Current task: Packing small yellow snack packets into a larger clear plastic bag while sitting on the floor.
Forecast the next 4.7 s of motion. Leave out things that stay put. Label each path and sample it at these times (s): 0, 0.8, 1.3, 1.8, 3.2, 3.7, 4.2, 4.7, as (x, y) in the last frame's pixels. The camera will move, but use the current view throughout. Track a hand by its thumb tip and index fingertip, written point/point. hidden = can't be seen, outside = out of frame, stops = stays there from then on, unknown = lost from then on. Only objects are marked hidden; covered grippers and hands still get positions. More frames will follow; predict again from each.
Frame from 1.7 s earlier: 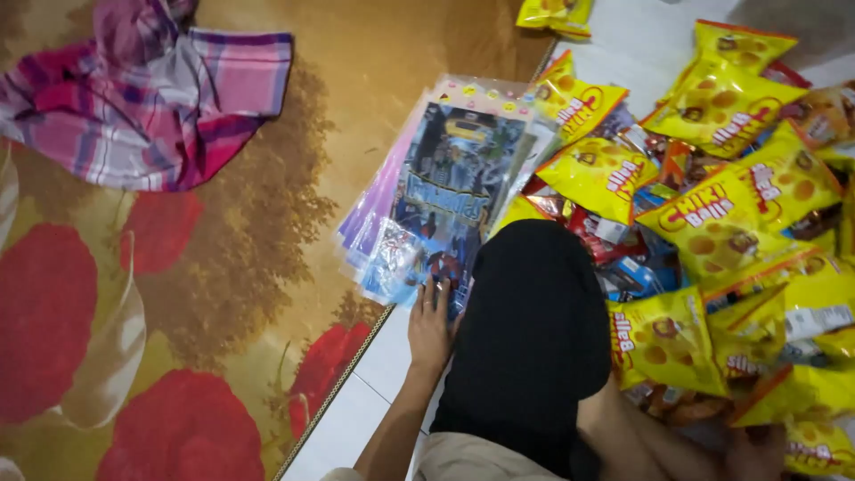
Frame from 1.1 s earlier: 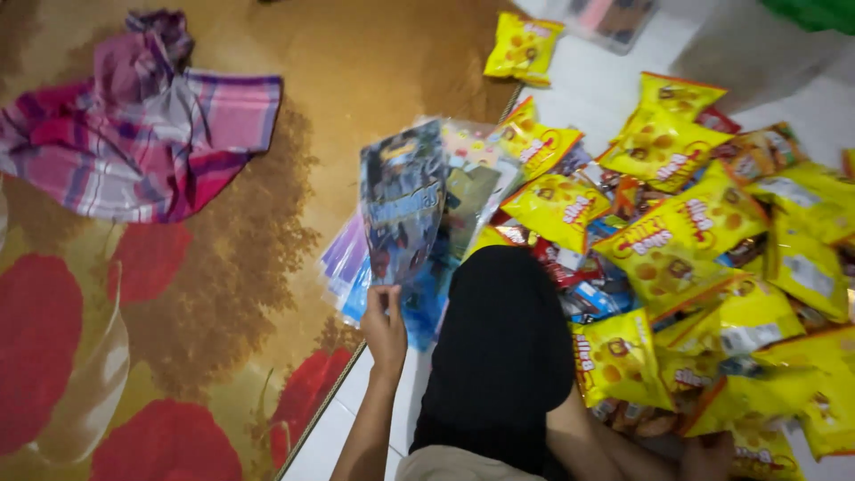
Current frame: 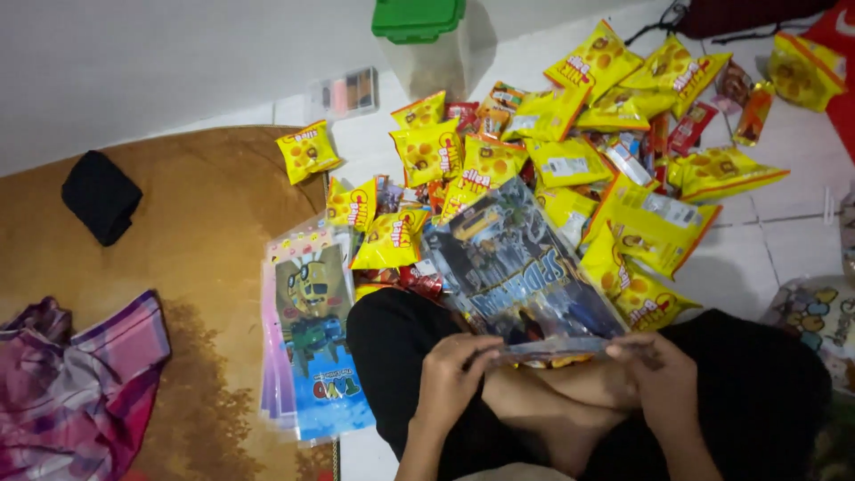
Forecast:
Spider-Man plastic bag: (524, 274) (512, 268) (473, 267) (445, 265) (471, 228) (451, 216) (454, 224) (471, 216)
yellow Chiki Balls packet: hidden hidden hidden (627, 216) (571, 219) stops
small blue milk carton: hidden hidden hidden hidden (498, 293) (473, 262) (472, 265) (484, 262)
left hand: (496, 350)/(501, 342) (491, 348)/(486, 341) (400, 341)/(403, 305) (378, 344)/(371, 302) (461, 310)/(473, 282) (440, 287)/(450, 256) (445, 285)/(453, 260) (449, 290)/(447, 257)
right hand: (610, 348)/(616, 347) (568, 364)/(587, 358) (561, 322)/(575, 269) (653, 232)/(676, 226) (525, 308)/(494, 273) (493, 269)/(481, 236) (629, 256)/(618, 246) (618, 260)/(614, 266)

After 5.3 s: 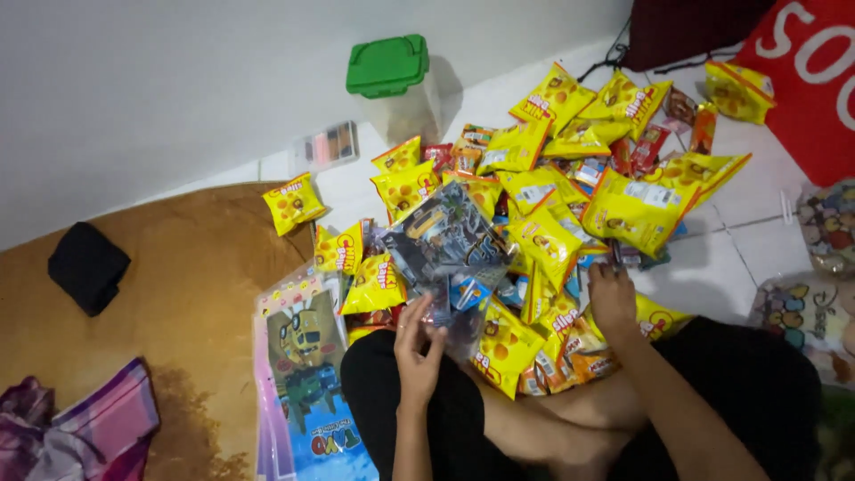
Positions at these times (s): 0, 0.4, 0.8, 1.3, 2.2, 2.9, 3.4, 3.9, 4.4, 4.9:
Spider-Man plastic bag: (448, 254) (438, 259) (422, 262) (425, 263) (454, 253) (440, 259) (441, 259) (442, 250) (442, 254) (441, 260)
yellow Chiki Balls packet: hidden hidden hidden (525, 288) (525, 288) (525, 288) (525, 288) (525, 288) (551, 276) (613, 246)
small blue milk carton: (468, 293) (460, 296) (446, 300) (444, 297) (471, 304) stops
left hand: (441, 326)/(430, 298) (437, 333)/(425, 307) (433, 332)/(422, 309) (429, 333)/(417, 309) (441, 331)/(431, 308) (438, 332)/(429, 309) (438, 334)/(433, 310) stops
right hand: (594, 287)/(594, 270) (585, 276)/(591, 277) (482, 296)/(462, 284) (566, 370)/(556, 364) (535, 398)/(552, 382) (561, 388)/(555, 366) (595, 357)/(593, 342) (487, 316)/(476, 324) (549, 278)/(575, 259) (644, 244)/(650, 246)

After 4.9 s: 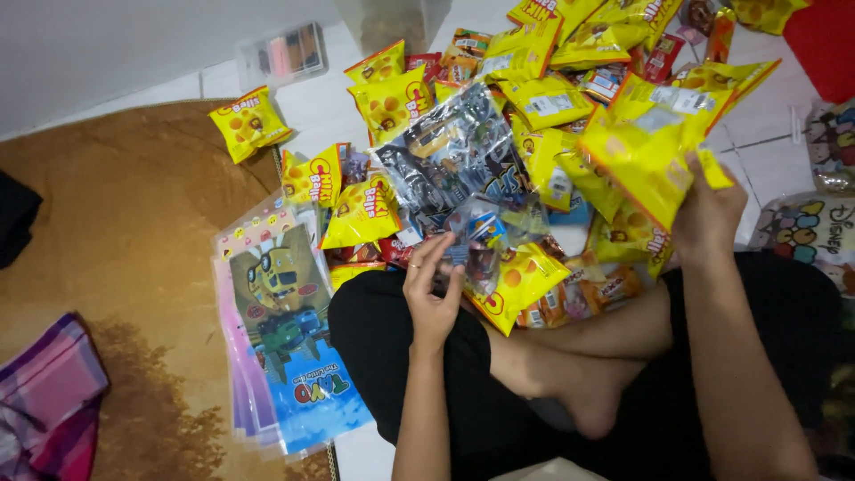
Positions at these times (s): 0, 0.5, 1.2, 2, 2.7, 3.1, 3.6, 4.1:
yellow Chiki Balls packet: (641, 160) (614, 46) stops
yellow Chiki Balls packet: (548, 103) hidden hidden hidden hidden hidden (538, 119) (502, 80)
small brown snack packet: hidden (561, 250) (587, 234) (484, 229) (487, 230) (493, 232) (494, 229) (497, 224)
right hand: (688, 153)/(690, 156) (568, 234)/(558, 239) (603, 246)/(622, 227) (538, 222)/(510, 213) (589, 288)/(584, 269) (562, 207)/(550, 186) (582, 166)/(558, 118) (555, 127)/(535, 77)

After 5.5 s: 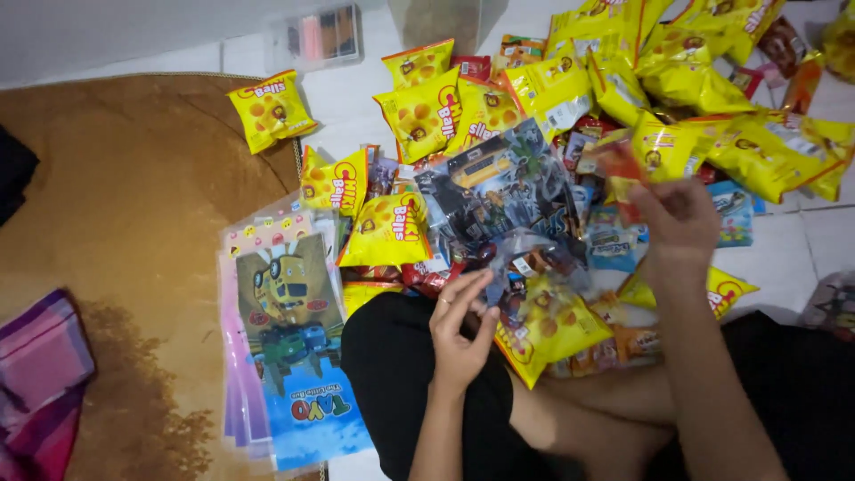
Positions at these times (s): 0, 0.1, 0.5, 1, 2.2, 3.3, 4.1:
Spider-Man plastic bag: (501, 207) (500, 216) (502, 227) (498, 228) (503, 220) (517, 210) (510, 198)
orange-red wafer packet: (620, 176) (646, 203) (587, 257) (519, 320) (523, 317) (535, 301) (526, 304)
light blue snack packet: (615, 240) (615, 240) (615, 240) (615, 240) (660, 311) (652, 307) (652, 307)
right hand: (637, 186)/(658, 197) (644, 229)/(666, 245) (546, 300)/(537, 293) (638, 253)/(614, 244) (594, 306)/(591, 287) (639, 176)/(645, 148) (585, 175)/(581, 149)

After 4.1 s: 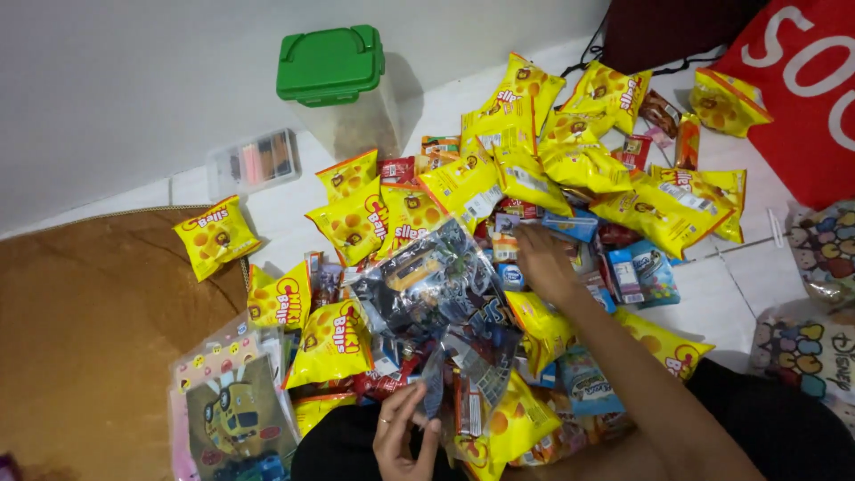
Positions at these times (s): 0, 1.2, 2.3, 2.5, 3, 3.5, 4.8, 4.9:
Spider-Man plastic bag: (438, 301) (425, 324) (422, 339) (426, 336) (424, 334) (426, 338) (424, 355) (419, 341)
yellow Chiki Balls packet: (541, 327) (541, 327) (541, 327) (541, 327) (541, 327) (541, 327) (586, 336) (549, 342)
orange-red wafer packet: (469, 408) hidden (455, 435) (458, 434) (457, 439) hidden hidden hidden
small red snack packet: hidden (462, 389) (474, 412) (475, 408) (479, 410) (473, 417) (466, 431) (463, 434)
left hand: (436, 415)/(423, 385) (435, 422)/(424, 394) (428, 434)/(427, 412) (436, 432)/(427, 414) (445, 442)/(434, 423) (431, 429)/(422, 414) (422, 437)/(419, 419) (423, 434)/(417, 417)
right hand: (520, 252)/(511, 229) (467, 432)/(444, 424) (484, 415)/(488, 403) (485, 411)/(486, 400) (494, 410)/(493, 403) (540, 371)/(539, 346) (606, 359)/(592, 294) (571, 367)/(563, 307)

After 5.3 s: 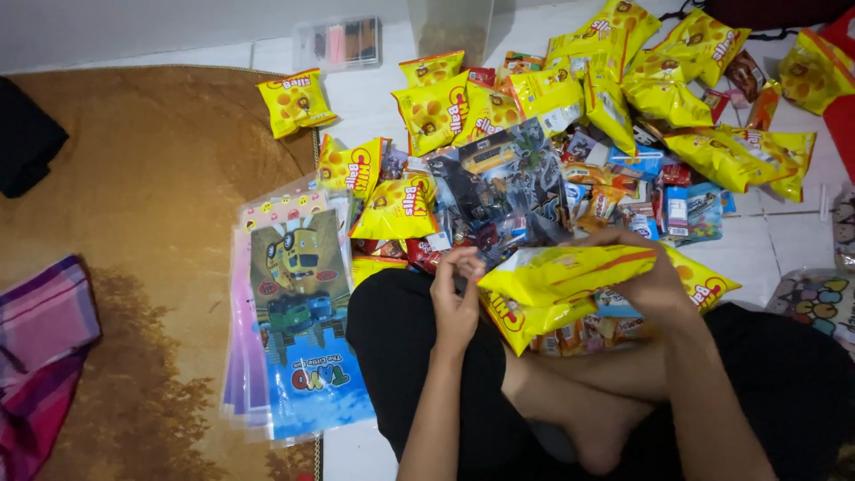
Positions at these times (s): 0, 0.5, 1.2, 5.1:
Spider-Man plastic bag: (501, 194) (504, 197) (525, 213) hidden
yellow Chiki Balls packet: (564, 274) (533, 268) (535, 232) hidden
left hand: (480, 266)/(476, 249) (473, 268)/(470, 254) (439, 233)/(432, 231) (316, 360)/(322, 352)
right hand: (583, 281)/(581, 247) (569, 284)/(571, 250) (609, 211)/(604, 221) (684, 321)/(648, 275)

